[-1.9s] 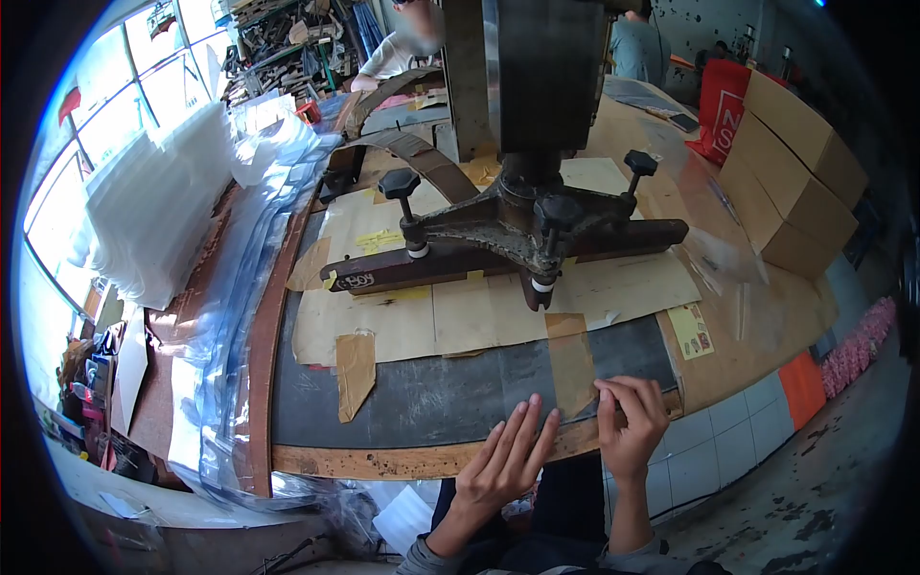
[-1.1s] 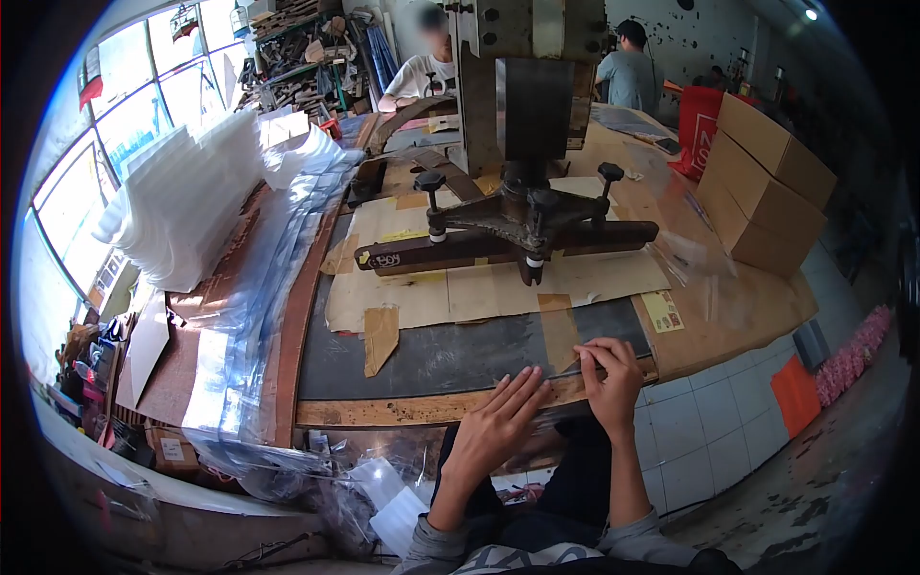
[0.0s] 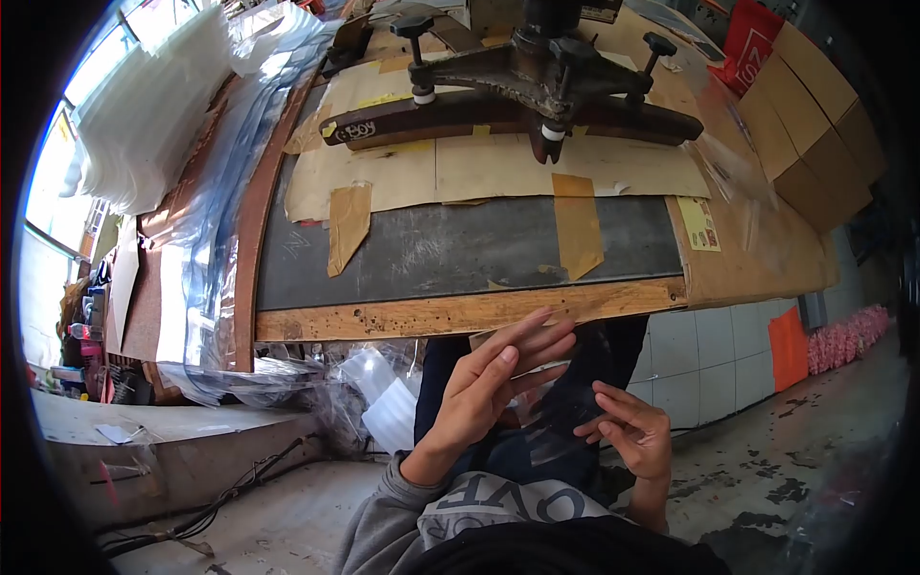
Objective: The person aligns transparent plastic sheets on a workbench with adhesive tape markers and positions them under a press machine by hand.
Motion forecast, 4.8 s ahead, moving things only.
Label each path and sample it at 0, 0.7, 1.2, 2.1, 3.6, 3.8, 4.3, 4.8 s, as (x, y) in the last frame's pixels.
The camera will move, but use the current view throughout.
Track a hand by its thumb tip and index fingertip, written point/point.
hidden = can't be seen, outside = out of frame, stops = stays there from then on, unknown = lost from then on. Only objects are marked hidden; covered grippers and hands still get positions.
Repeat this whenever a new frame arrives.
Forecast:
long clear plastic sleeve: (558, 402) (458, 339) (571, 391) (572, 314) (547, 284) (553, 283) (542, 295) (551, 288)
left hand: (512, 345)/(540, 308) (348, 326)/(395, 281) (276, 408)/(278, 379) (557, 318)/(563, 272) (545, 329)/(562, 313) (570, 306)/(551, 250) (564, 303)/(537, 238) (555, 283)/(531, 225)
right hand: (604, 425)/(594, 397) (544, 462)/(539, 458) (822, 284)/(824, 278) (537, 431)/(538, 420) (573, 245)/(569, 205) (575, 244)/(569, 206) (572, 243)/(568, 202) (566, 219)/(566, 184)

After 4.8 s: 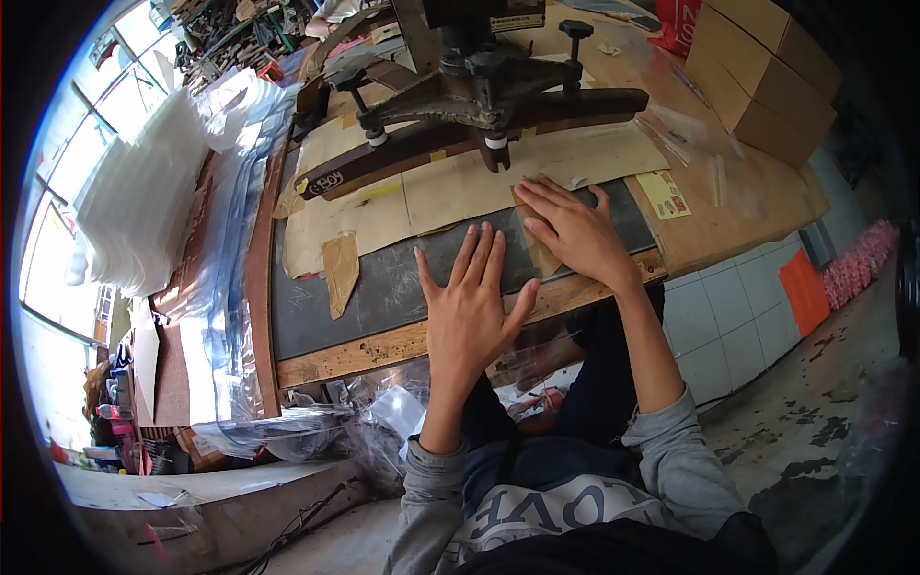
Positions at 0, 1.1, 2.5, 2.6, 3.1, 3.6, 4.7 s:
long clear plastic sleeve: (529, 287) (526, 278) (531, 265) (529, 264) (531, 267) (544, 282) (505, 363)
left hand: (528, 282)/(495, 234) (520, 277)/(496, 237) (515, 283)/(495, 255) (512, 285)/(495, 253) (514, 285)/(495, 257) (543, 332)/(536, 277) (460, 379)/(454, 340)
right hand: (530, 221)/(523, 189) (531, 218)/(521, 188) (572, 245)/(562, 245) (571, 245)/(562, 244) (573, 246)/(561, 244) (569, 245)/(566, 233) (568, 388)/(563, 315)

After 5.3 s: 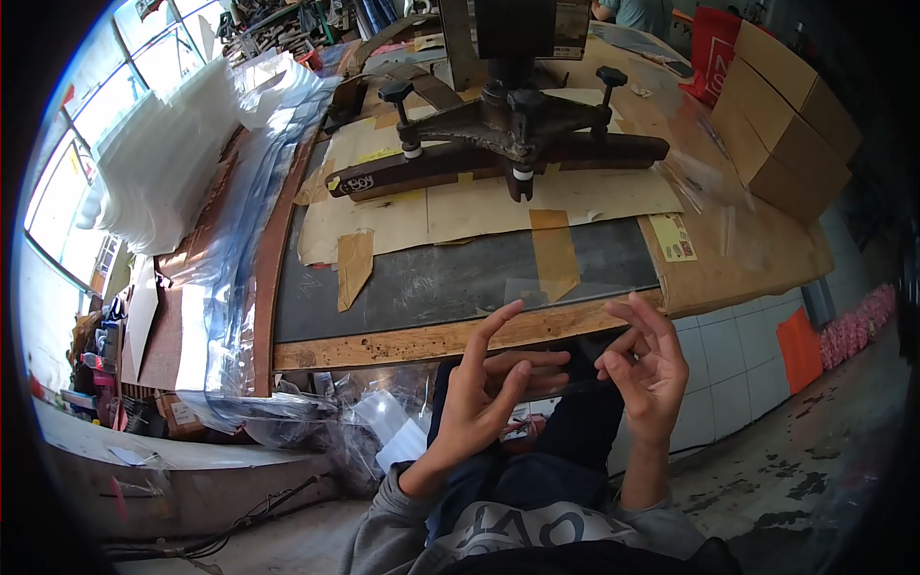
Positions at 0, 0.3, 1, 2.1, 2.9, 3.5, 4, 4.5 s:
long clear plastic sleeve: (563, 352) (566, 360) (556, 381) (540, 423) (513, 287) (516, 267) stops
left hand: (526, 363)/(509, 302) (510, 349)/(504, 312) (510, 356)/(503, 318) (494, 410)/(485, 397) (508, 250)/(491, 211) (504, 246)/(485, 210) (507, 240)/(489, 200) (507, 237)/(489, 200)
right hand: (607, 355)/(627, 298) (612, 338)/(635, 280) (613, 354)/(610, 325) (611, 396)/(607, 389) (550, 185)/(542, 178) (553, 213)/(547, 191) (558, 212)/(552, 186) (557, 211)/(552, 180)

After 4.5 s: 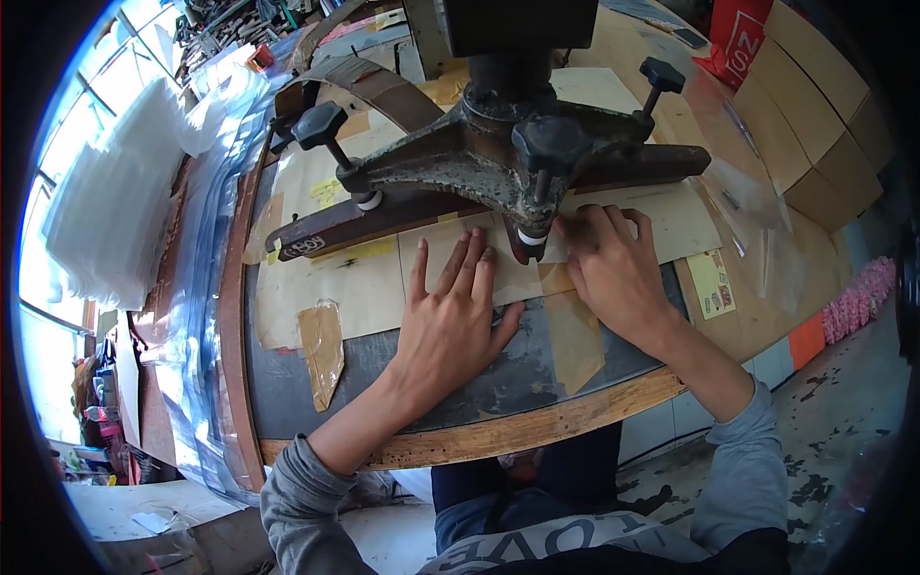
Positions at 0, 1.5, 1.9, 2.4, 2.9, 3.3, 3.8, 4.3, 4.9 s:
long clear plastic sleeve: (532, 345) (535, 348) (530, 349) (529, 349) (532, 346) (523, 358) (519, 358) (518, 356) (584, 404)
left hand: (510, 306)/(483, 254) (503, 289)/(484, 239) (502, 287)/(483, 237) (504, 287)/(481, 237) (510, 336)/(503, 317) (543, 428)/(522, 417) (548, 440)/(516, 427) (546, 438)/(506, 427) (552, 445)/(565, 402)
right hand: (573, 258)/(568, 218) (557, 263)/(570, 238) (556, 260)/(567, 231) (555, 257)/(566, 226) (580, 251)/(594, 261) (559, 303)/(594, 329) (555, 310)/(592, 333) (555, 312)/(590, 333) (661, 364)/(655, 389)

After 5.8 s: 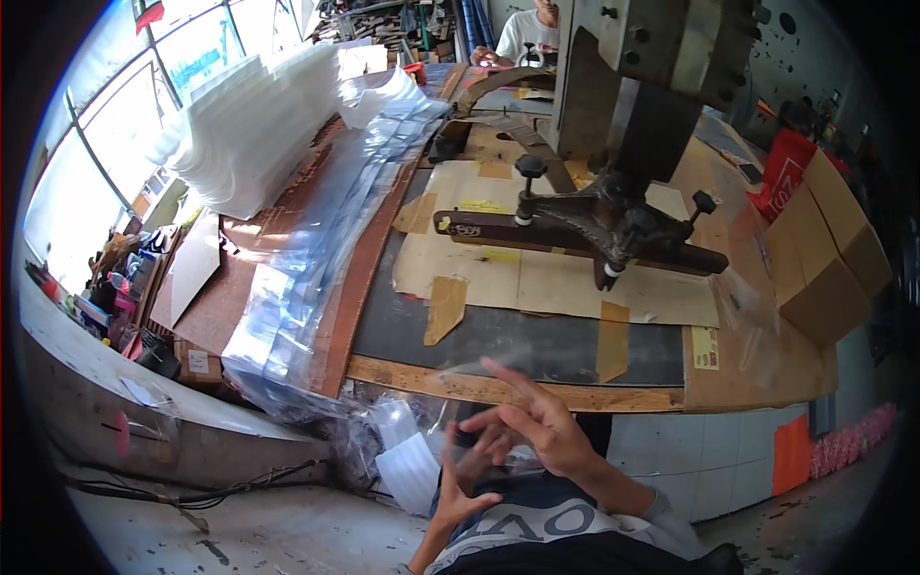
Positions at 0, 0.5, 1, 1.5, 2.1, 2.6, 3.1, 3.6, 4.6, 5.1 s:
long clear plastic sleeve: (474, 402) (307, 223) hidden hidden hidden hidden hidden hidden hidden hidden
left hand: (501, 498)/(476, 431) (286, 340)/(261, 300) (420, 390)/(415, 368) (510, 407)/(500, 387) (501, 389)/(489, 387) (483, 397)/(470, 389) (498, 385)/(480, 344) (512, 348)/(493, 312) (507, 347)/(490, 320) (503, 344)/(492, 319)
right hand: (501, 409)/(488, 364) (337, 60)/(370, 43) (582, 454)/(561, 424) (624, 431)/(645, 400) (623, 412)/(639, 398) (614, 415)/(636, 397) (605, 409)/(635, 357) (600, 361)/(619, 323) (606, 361)/(618, 324) (610, 380)/(620, 336)

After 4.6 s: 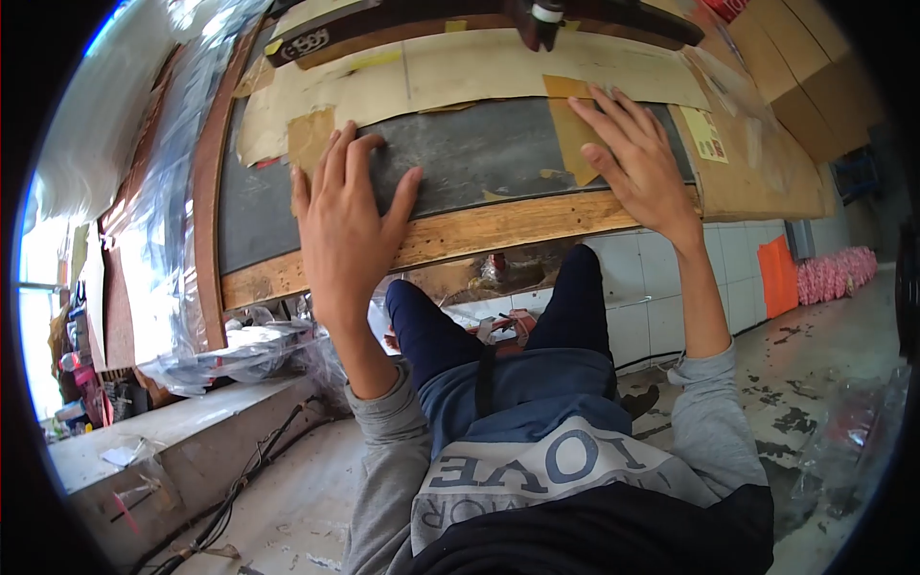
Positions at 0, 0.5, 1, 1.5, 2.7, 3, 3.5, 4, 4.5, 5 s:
long clear plastic sleeve: hidden hidden hidden hidden hidden (620, 341) (649, 277) (661, 370) (554, 361) (512, 442)
left hand: (410, 171)/(371, 142) (403, 171)/(375, 140) (403, 172)/(379, 139) (400, 170)/(382, 137) (411, 163)/(393, 132) (409, 166)/(392, 131) (404, 163)/(395, 128) (643, 248)/(693, 298) (657, 376)/(631, 372) (596, 459)/(591, 467)
right hand: (579, 155)/(578, 101) (595, 183)/(587, 118) (616, 163)/(597, 129) (606, 168)/(593, 132) (736, 277)/(744, 270) (617, 340)/(609, 342) (668, 297)/(667, 293) (703, 453)/(672, 460) (673, 313)/(663, 313) (563, 442)/(537, 388)

